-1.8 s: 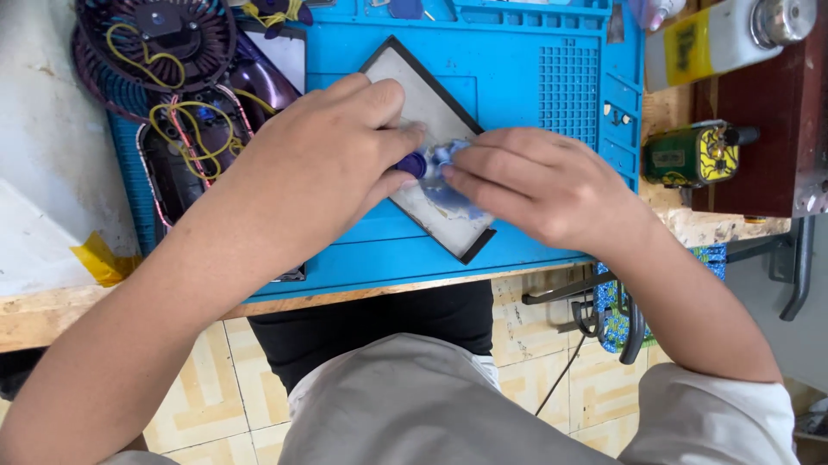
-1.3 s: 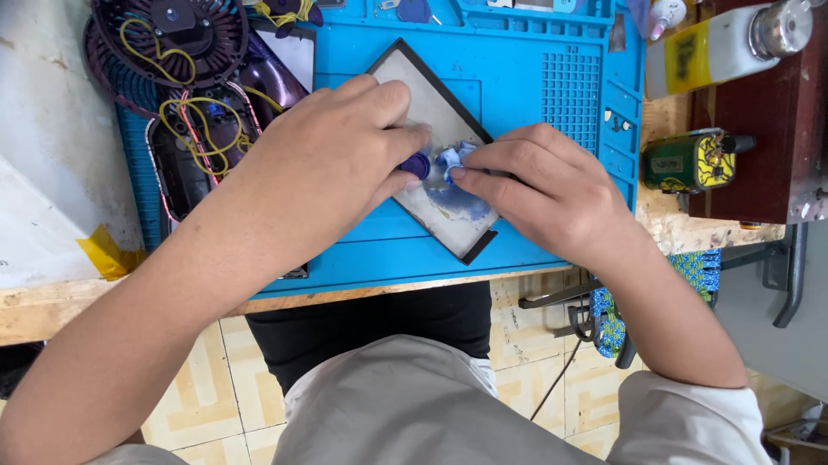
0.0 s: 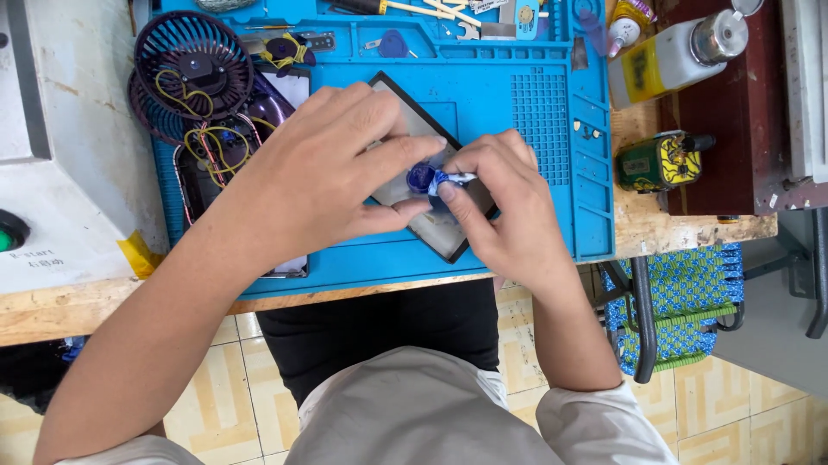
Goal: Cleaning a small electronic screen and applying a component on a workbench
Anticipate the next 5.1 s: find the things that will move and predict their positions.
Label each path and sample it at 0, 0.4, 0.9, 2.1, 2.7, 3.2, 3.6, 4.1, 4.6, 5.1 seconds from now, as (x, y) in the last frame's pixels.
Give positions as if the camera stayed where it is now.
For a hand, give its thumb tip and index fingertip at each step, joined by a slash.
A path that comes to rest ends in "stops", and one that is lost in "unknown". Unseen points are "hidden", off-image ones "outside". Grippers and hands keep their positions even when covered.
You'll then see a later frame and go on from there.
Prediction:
small fan propeller with purple hub and clear blades: (422, 178) (421, 179) (409, 161) (427, 160) (434, 157) (422, 162) (434, 153) (417, 131) (423, 142) (439, 137)
crumpled blue-stained wipe: (448, 181) (447, 184) (460, 163) (460, 149) (465, 140) (474, 139) (461, 142) (499, 136) (497, 134) (472, 118)
left hand: (426, 205)/(436, 141) (426, 211)/(430, 145) (422, 200)/(411, 125) (429, 196)/(450, 127) (420, 198)/(453, 112) (403, 209)/(428, 112) (416, 195)/(431, 80) (416, 170)/(408, 67) (417, 169)/(420, 79) (431, 188)/(420, 67)
right hand: (442, 183)/(447, 178) (442, 187)/(448, 185) (462, 166)/(462, 157) (454, 154)/(457, 123) (457, 150)/(480, 127) (478, 143)/(498, 119) (457, 149)/(472, 128) (501, 130)/(518, 116) (491, 138)/(516, 114) (460, 132)/(479, 114)

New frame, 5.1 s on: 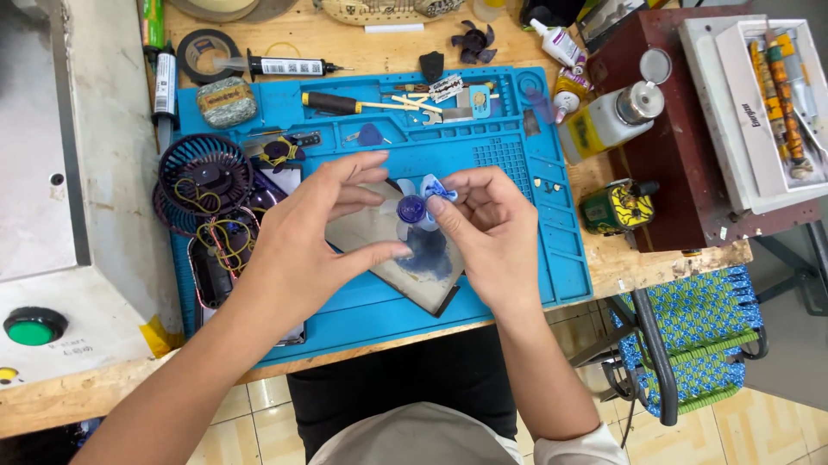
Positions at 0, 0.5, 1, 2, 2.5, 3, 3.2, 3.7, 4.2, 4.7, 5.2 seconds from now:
small fan propeller with purple hub and clear blades: (411, 209) (396, 215) (401, 219) (393, 222) (405, 234) (400, 231) (404, 230) (394, 219) (401, 231) (391, 214) (391, 232)
crumpled blue-stained wipe: (437, 191) (450, 198) (426, 205) (475, 184) (423, 215) (433, 203) (424, 212) (468, 188) (477, 184) (413, 204) (484, 191)
left hand: (406, 254)/(385, 160) (395, 248)/(398, 178) (399, 261)/(399, 184) (412, 258)/(399, 181) (414, 271)/(412, 195) (411, 267)/(409, 194) (405, 262)/(411, 195) (391, 244)/(397, 184) (398, 255)/(408, 198) (404, 251)/(388, 171) (393, 253)/(394, 192)
right hand: (428, 203)/(443, 187) (455, 199)/(471, 190) (424, 218)/(434, 196) (479, 194)/(490, 184) (425, 225)/(443, 197) (441, 219)/(455, 197) (425, 225)/(436, 204) (466, 199)/(482, 181) (474, 192)/(487, 179) (415, 214)/(433, 200) (485, 200)/(500, 190)

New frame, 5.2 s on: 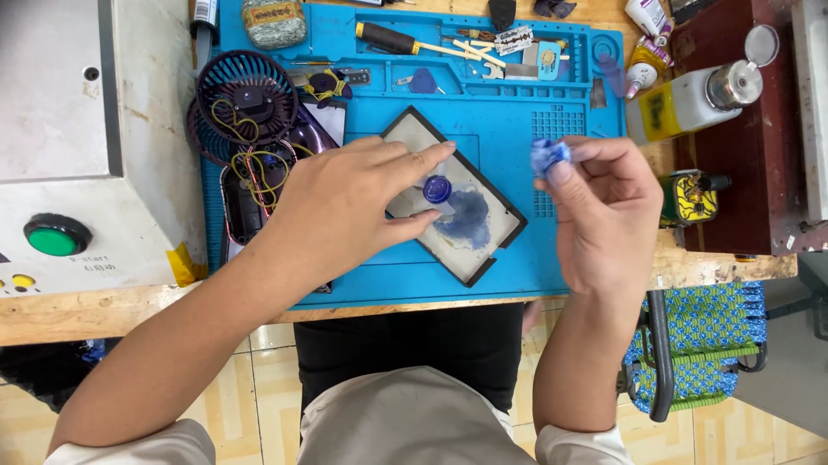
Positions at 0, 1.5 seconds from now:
small fan propeller with purple hub and clear blades: (437, 189) (420, 203)
crumpled blue-stained wipe: (549, 156) (426, 197)
left hand: (435, 212)/(448, 144) (432, 234)/(414, 194)
right hand: (548, 167)/(567, 158) (434, 188)/(434, 191)

